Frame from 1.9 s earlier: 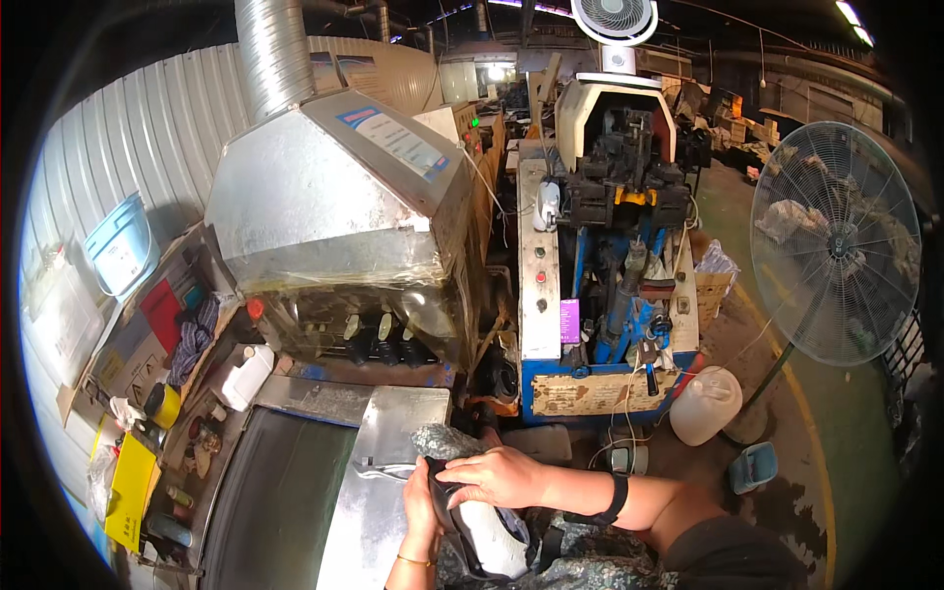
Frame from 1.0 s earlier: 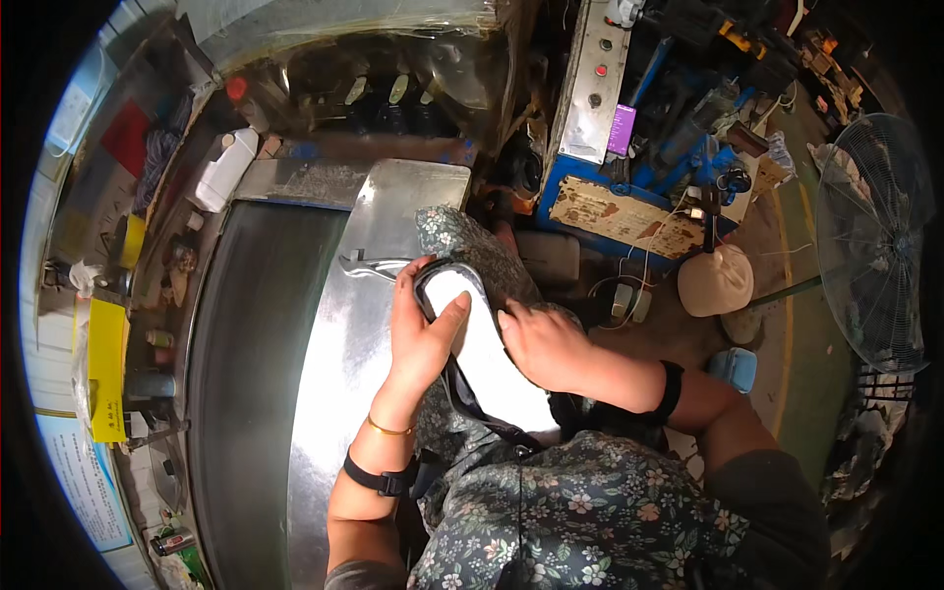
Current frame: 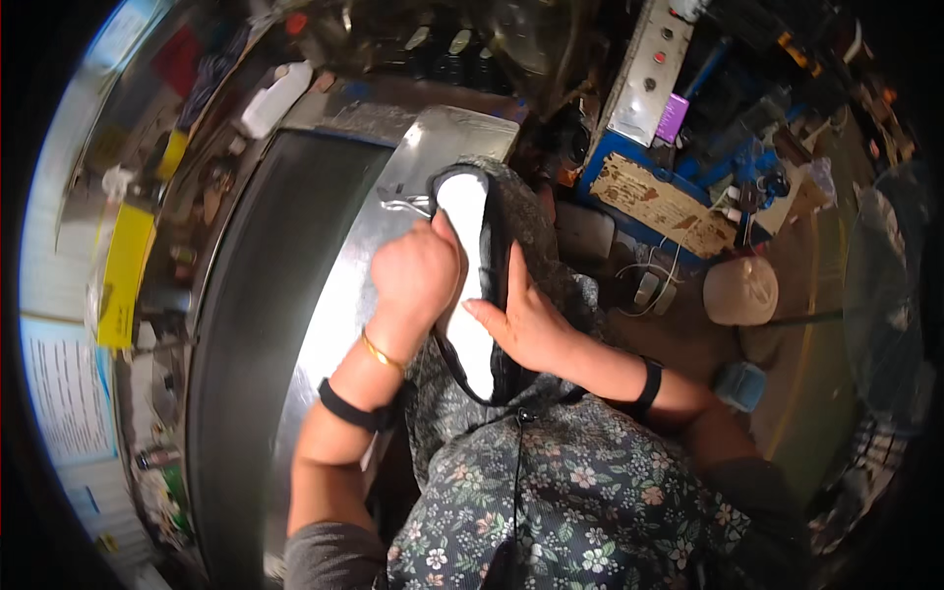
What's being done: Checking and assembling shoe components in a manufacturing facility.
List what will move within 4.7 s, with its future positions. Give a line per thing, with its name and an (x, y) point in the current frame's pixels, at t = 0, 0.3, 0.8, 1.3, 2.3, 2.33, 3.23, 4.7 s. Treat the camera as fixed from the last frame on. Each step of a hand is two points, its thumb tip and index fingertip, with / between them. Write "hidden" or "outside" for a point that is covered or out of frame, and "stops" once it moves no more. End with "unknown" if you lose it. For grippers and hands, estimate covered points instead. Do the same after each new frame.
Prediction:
black leather shoe on a last with white insole: (472, 288) (475, 309) (494, 318) (503, 284) (448, 326) (441, 347) (369, 71) (431, 10)
left hand: (439, 226)/(423, 243) (458, 306)/(434, 286) (454, 202)/(499, 206) (497, 243)/(492, 209) (386, 235)/(420, 236) (371, 226)/(407, 246) (354, 77)/(347, 75) (515, 322)/(545, 285)
right hand: (473, 311)/(516, 250) (492, 315)/(524, 258) (531, 313)/(542, 260) (506, 218)/(489, 216) (459, 360)/(409, 288) (448, 386)/(385, 323) (461, 273)/(451, 263) (499, 314)/(477, 273)

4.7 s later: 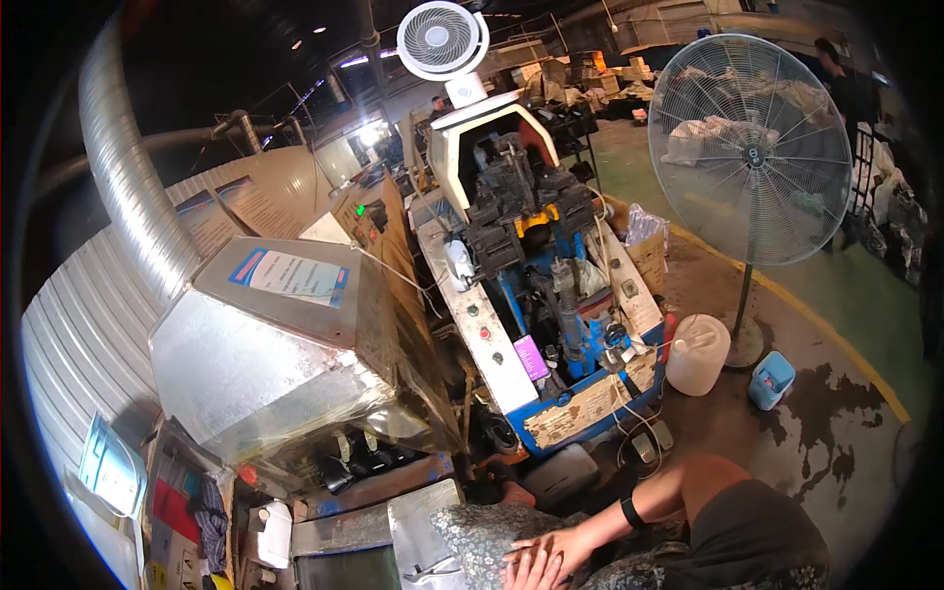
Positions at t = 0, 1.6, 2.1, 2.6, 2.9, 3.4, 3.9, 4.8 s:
left hand: (555, 582)/(548, 553) (535, 563)/(542, 548) (544, 574)/(550, 546) (551, 582)/(554, 551) unknown

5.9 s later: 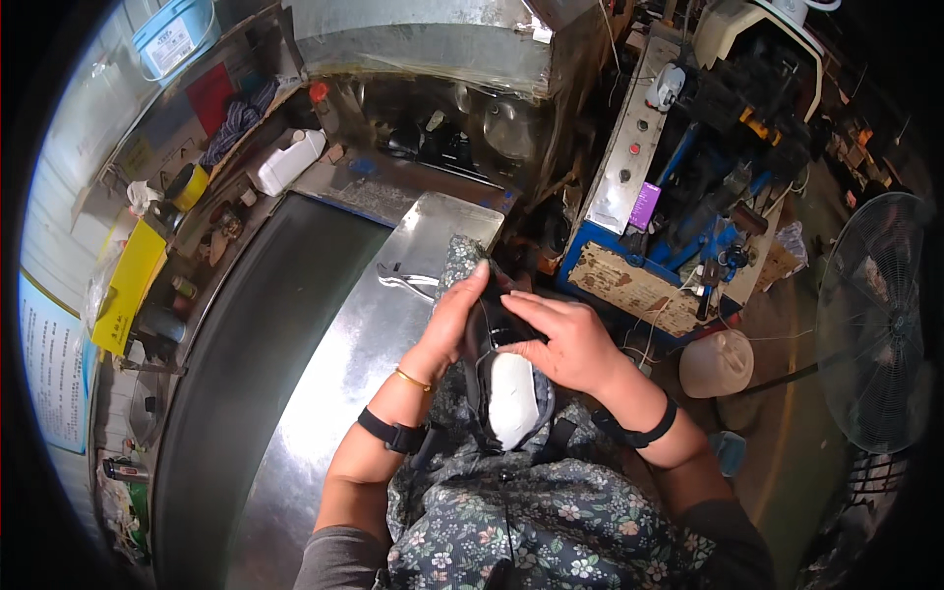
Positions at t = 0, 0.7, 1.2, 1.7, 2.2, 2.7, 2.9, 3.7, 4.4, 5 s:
black leather shoe on a last with white insole: (506, 372) (504, 363) (506, 360) (517, 360) (506, 359) (474, 333) (475, 341) (472, 356) (485, 361) (494, 360)
left hand: (474, 266)/(505, 281) (489, 328)/(478, 283) (494, 311)/(481, 275) (504, 306)/(488, 273) (478, 284)/(480, 257) (466, 266)/(450, 276) (463, 286)/(449, 290) (463, 297)/(442, 324) (423, 331)/(444, 318) (455, 266)/(478, 273)
right hand: (510, 348)/(511, 296) (521, 369)/(526, 340) (530, 340)/(522, 342) (533, 329)/(532, 325) (523, 365)/(525, 330) (481, 324)/(506, 299) (489, 330)/(498, 312) (484, 348)/(513, 313) (502, 371)/(513, 326) (532, 354)/(531, 335)

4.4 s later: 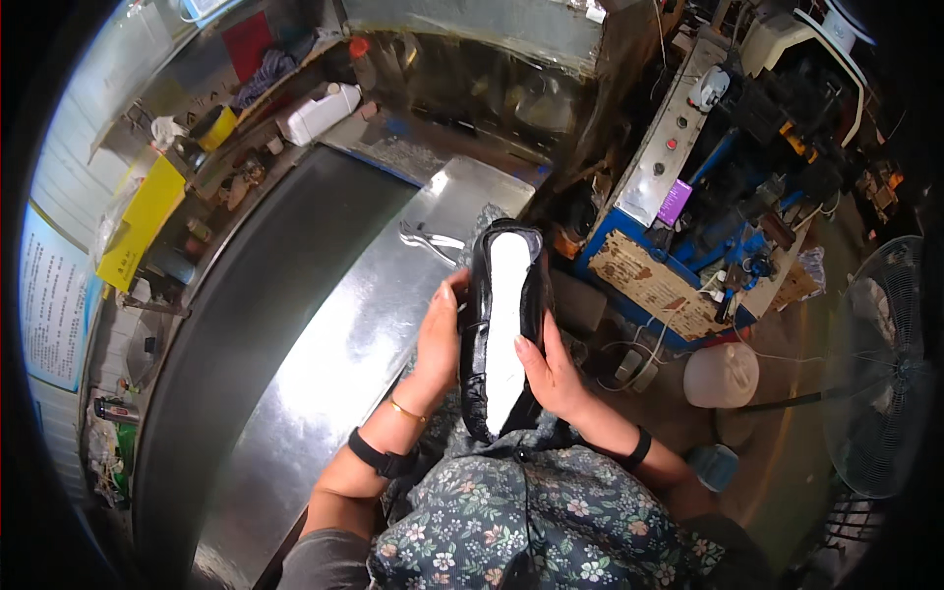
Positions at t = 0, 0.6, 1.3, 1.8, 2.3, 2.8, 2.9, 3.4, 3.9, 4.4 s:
black leather shoe on a last with white insole: (504, 327) (516, 335) (516, 326) (509, 328) (505, 332) (512, 335) (514, 333) (592, 377) (501, 188) (474, 135)
left hand: (443, 288)/(466, 279) (485, 225)/(507, 237) (524, 266)/(521, 232) (512, 283)/(511, 228) (501, 283)/(492, 228) (528, 306)/(498, 229) (531, 306)/(500, 229) (560, 322)/(575, 287) (457, 272)/(449, 248) (456, 271)/(450, 245)
right hand: (520, 340)/(537, 296) (552, 328)/(551, 310) (532, 249)/(519, 229) (524, 280)/(520, 226) (509, 252)/(510, 227) (504, 257)/(517, 232) (505, 260)/(518, 231) (660, 356)/(636, 343) (540, 176)/(527, 177) (474, 242)/(469, 235)

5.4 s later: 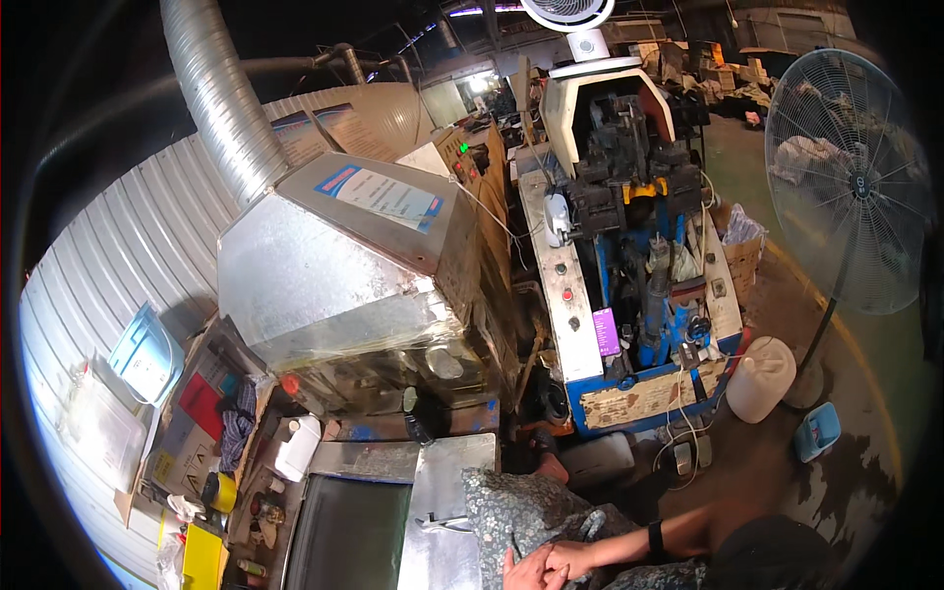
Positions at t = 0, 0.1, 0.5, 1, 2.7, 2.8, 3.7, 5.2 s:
left hand: (565, 567)/(548, 547) (566, 566)/(549, 547) (567, 563)/(549, 546) (566, 566)/(547, 546) (572, 565)/(547, 547) (572, 565)/(547, 548) (573, 571)/(549, 550) outside
right hand: (544, 581)/(543, 576) (545, 580)/(543, 576) (547, 578)/(547, 573) (547, 577)/(548, 573) (547, 585)/(550, 581) (548, 585)/(550, 581) (551, 585)/(551, 582) (551, 564)/(560, 562)

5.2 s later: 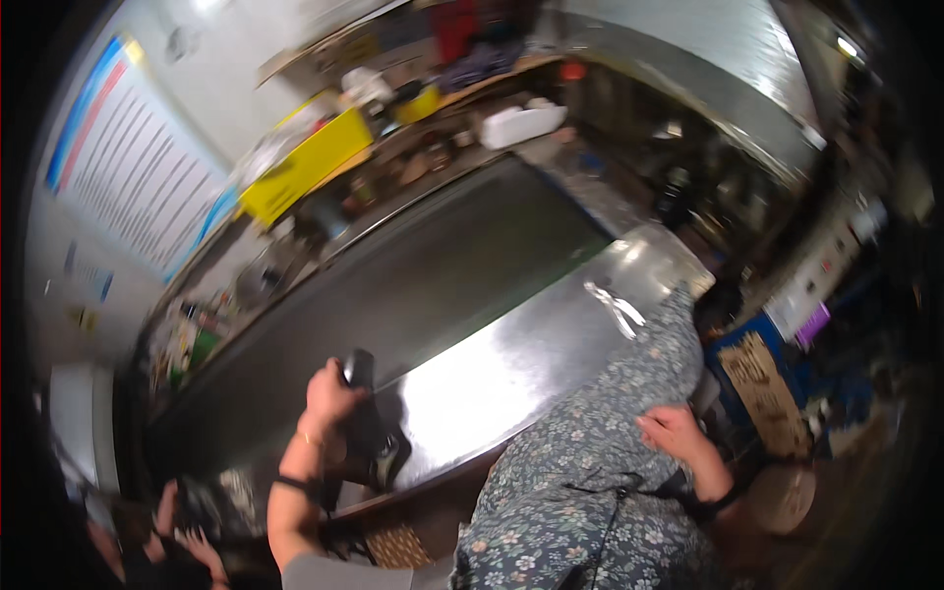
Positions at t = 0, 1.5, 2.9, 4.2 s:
black leather shoe on a last with white insole: (369, 420) (652, 426) (658, 414) (650, 416)
left hand: (363, 396)/(337, 357) (667, 380)/(673, 333) (677, 363)/(667, 321) (633, 333)/(649, 334)
right hand: (642, 422)/(644, 427) (656, 436)/(663, 415) (664, 448)/(682, 419) (651, 441)/(684, 397)

